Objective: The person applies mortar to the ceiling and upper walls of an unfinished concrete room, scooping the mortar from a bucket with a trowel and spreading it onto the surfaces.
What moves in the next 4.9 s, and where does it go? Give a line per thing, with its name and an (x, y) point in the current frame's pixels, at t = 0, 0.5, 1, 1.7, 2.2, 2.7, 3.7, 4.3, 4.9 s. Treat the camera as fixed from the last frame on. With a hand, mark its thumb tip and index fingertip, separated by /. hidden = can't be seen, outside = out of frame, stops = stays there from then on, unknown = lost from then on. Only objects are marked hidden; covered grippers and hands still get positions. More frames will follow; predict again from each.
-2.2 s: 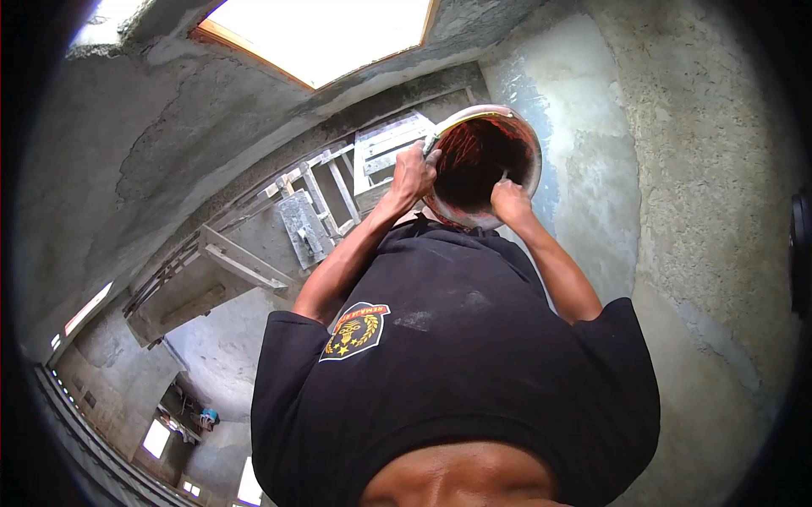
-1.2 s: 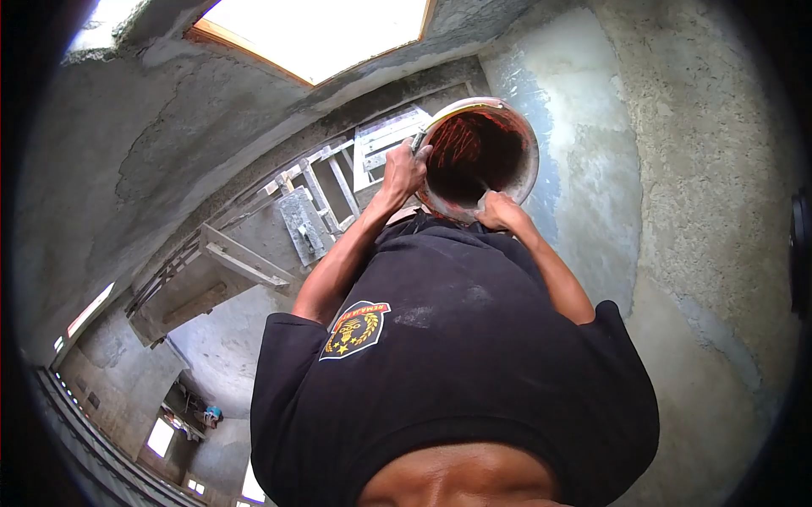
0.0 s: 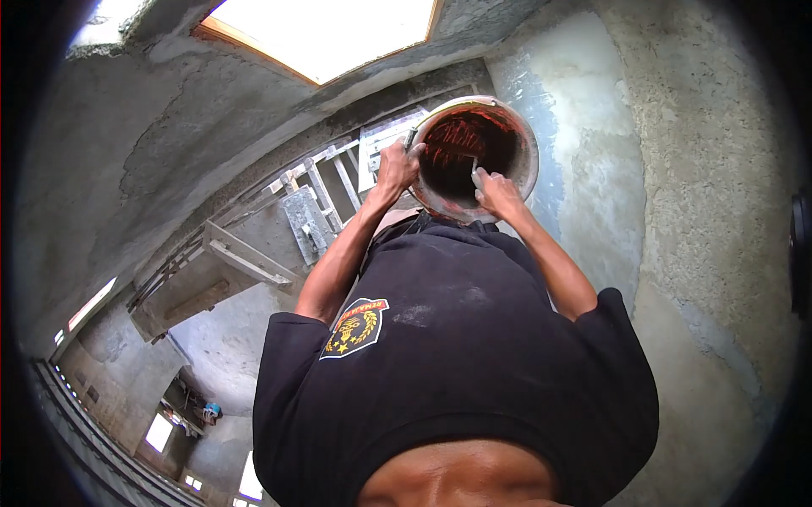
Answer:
orange mortar bucket: (472, 158) (473, 159) (473, 159) (473, 159) (474, 160) (473, 160) (481, 146) (435, 96) (430, 69)
pointed metal trowel: (472, 165) (479, 150) (469, 167) (482, 180) (483, 182) (491, 183) hidden (431, 99) (396, 81)
left hand: (422, 144)/(415, 140) (421, 146)/(413, 144) (423, 143)/(416, 140) (424, 141)/(417, 138) (426, 142)/(418, 141) (426, 142)/(420, 140) (432, 132)/(435, 121) (347, 94)/(343, 82) (322, 79)/(312, 71)
right hand: (481, 190)/(483, 176) (488, 172)/(491, 164) (486, 190)/(488, 183) (502, 198)/(500, 189) (498, 214)/(503, 202) (501, 215)/(508, 202) (504, 169)/(508, 166) (461, 118)/(464, 130) (436, 109)/(434, 119)

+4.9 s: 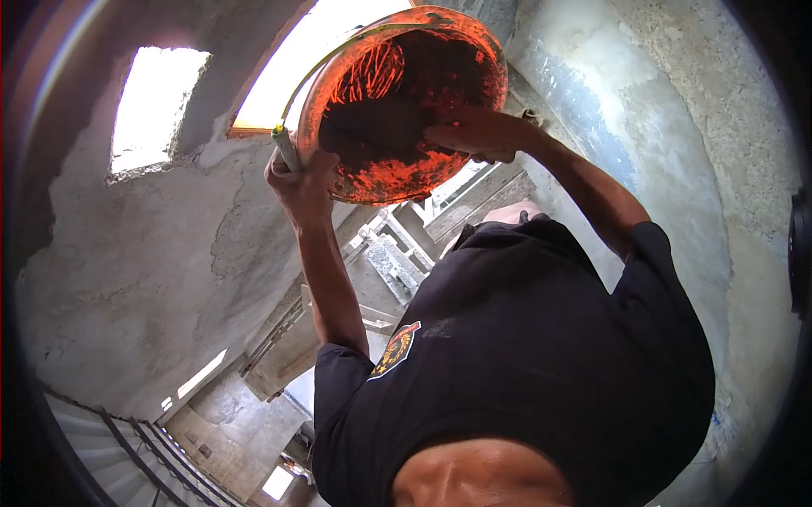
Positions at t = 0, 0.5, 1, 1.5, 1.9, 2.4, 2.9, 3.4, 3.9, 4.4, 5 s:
orange mortar bucket: (402, 106) (391, 84) (411, 118) (404, 119) (385, 144) (371, 163) (364, 172) (342, 219) (369, 189) (471, 165) (432, 160)
pointed metal trowel: (393, 124) (372, 107) (412, 84) (393, 117) outside hidden hidden hidden (361, 133) (500, 169) (216, 23)
left hand: (325, 150)/(315, 147) (326, 144)/(314, 143) (372, 162)/(366, 161) (372, 168)/(366, 170) (361, 192)/(358, 199) (355, 213)/(356, 225) (350, 223)/(356, 230) (342, 266)/(350, 269) (355, 231)/(359, 232) (431, 190)/(429, 186) (422, 199)/(427, 205)
right hand: (433, 134)/(442, 142) (420, 122)/(439, 143) (477, 126)/(478, 134) (460, 150)/(452, 156) (342, 15)/(320, 29) unknown

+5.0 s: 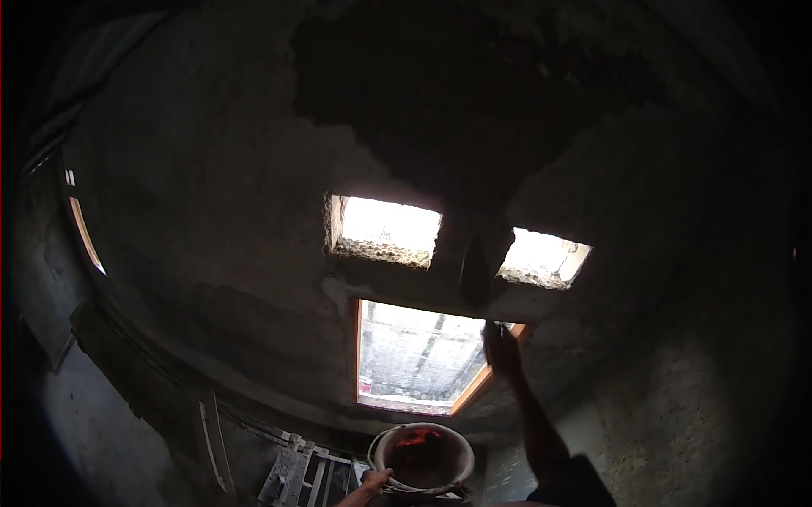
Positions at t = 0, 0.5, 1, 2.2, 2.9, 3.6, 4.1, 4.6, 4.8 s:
orange mortar bucket: (424, 459) (354, 431) (367, 440) (376, 440) (370, 446) (376, 444) (377, 448) (377, 443) (378, 439)
left hand: (393, 471)/(387, 477) (329, 465)/(323, 470) (337, 466)/(325, 469) (346, 464)/(331, 470) (340, 468)/(327, 473) (345, 465)/(333, 470) (346, 466)/(329, 470) (345, 462)/(327, 467) (345, 456)/(328, 460)
right hand: (489, 330)/(486, 321) (487, 59)/(496, 52) (485, 76)/(491, 64) (480, 109)/(486, 104) (473, 79)/(477, 72) (473, 71)/(478, 66) (511, 119)/(514, 114) (493, 110)/(497, 89) (503, 91)/(504, 76)

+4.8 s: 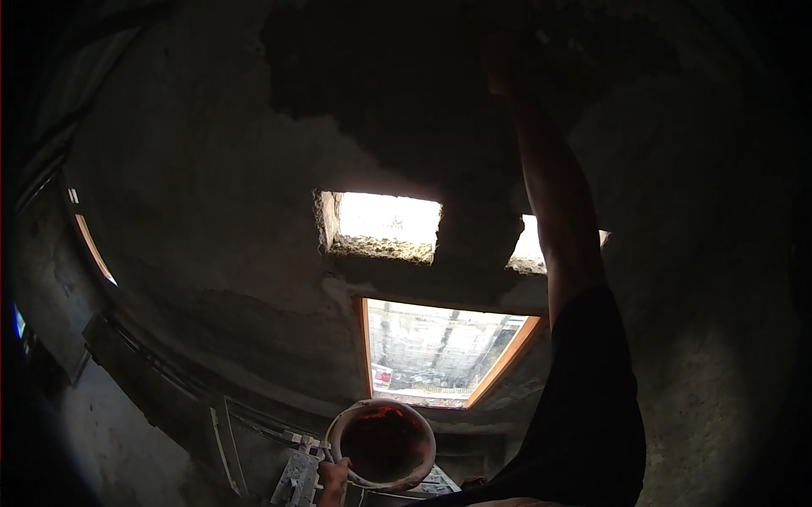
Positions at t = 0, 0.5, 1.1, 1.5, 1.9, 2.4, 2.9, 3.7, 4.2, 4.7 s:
right hand: (495, 63)/(495, 47) (503, 57)/(505, 47) (511, 56)/(512, 47) (521, 63)/(520, 52) (520, 66)/(518, 54) (518, 79)/(517, 66) (517, 90)/(521, 83) (516, 86)/(511, 64) (514, 81)/(507, 63) (507, 93)/(509, 83)

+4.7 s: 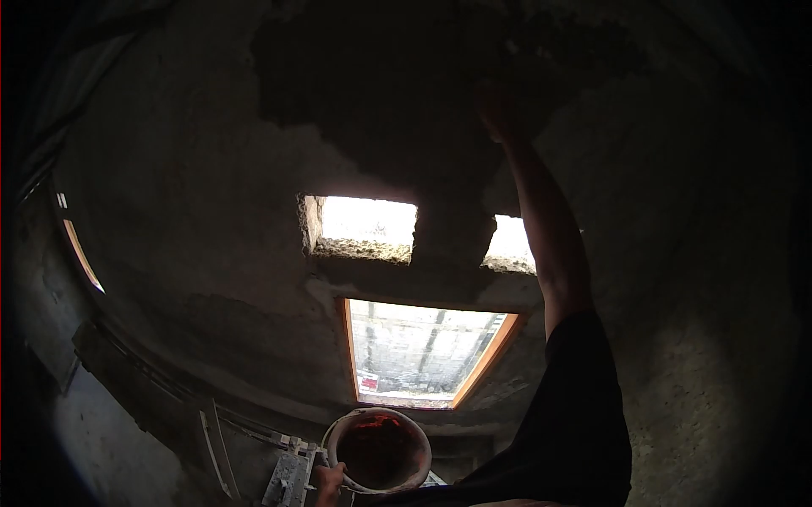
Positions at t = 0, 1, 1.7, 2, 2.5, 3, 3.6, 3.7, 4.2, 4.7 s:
orange mortar bucket: (378, 451) (388, 450) (387, 450) (399, 453) (425, 465) (429, 470) (419, 467) stops
pointed metal trowel: hidden (475, 239) (426, 349) (449, 428) (430, 481) (433, 486) (431, 476) stops
left hand: (344, 468)/(330, 472) (352, 467)/(342, 472) (353, 469)/(339, 472) (365, 467)/(356, 471) (388, 473)/(374, 472) (389, 475)/(374, 476) (378, 476)/(364, 477) stops
right hand: (477, 100)/(480, 90) (493, 279)/(502, 272) (463, 377)/(474, 373) (454, 463)/(465, 462) (452, 504)/(458, 496) (454, 506)/(456, 502) (440, 500)/(452, 495) stops

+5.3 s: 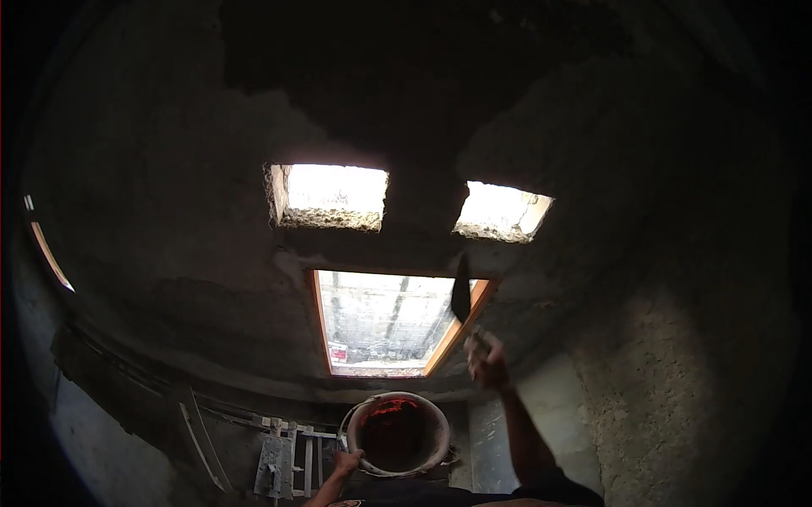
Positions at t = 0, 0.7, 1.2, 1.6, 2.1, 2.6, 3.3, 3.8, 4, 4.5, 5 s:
orange mortar bucket: (397, 433) (395, 432) (396, 431) (390, 433) (341, 429) (373, 434) (396, 449) stops
pointed metal trowel: (462, 300) hidden hidden (411, 326) (357, 435) (375, 443) (387, 459) (392, 460) stops
rectangular plastering float: (275, 466) (275, 466) (275, 466) (275, 466) (275, 466) (275, 466) (275, 466) (270, 461) (272, 466) (273, 465) (287, 482)
left hand: (364, 453)/(351, 458) (362, 451)/(360, 452) (365, 450)/(351, 454) (362, 452)/(354, 461) (323, 457)/(323, 465) (341, 454)/(333, 458) (336, 455)/(351, 466) (271, 476)/(254, 468) (274, 479)/(263, 475) (278, 479)/(265, 476) (297, 490)/(282, 492)
right hand: (472, 343)/(475, 349) (505, 48)/(507, 47) (510, 52)/(517, 46) (445, 355)/(449, 353) (383, 454)/(390, 443) (391, 454)/(398, 445) (370, 495)/(372, 469) (375, 497)/(372, 468) (374, 495)/(372, 466) (377, 499)/(374, 473) (386, 495)/(377, 485)

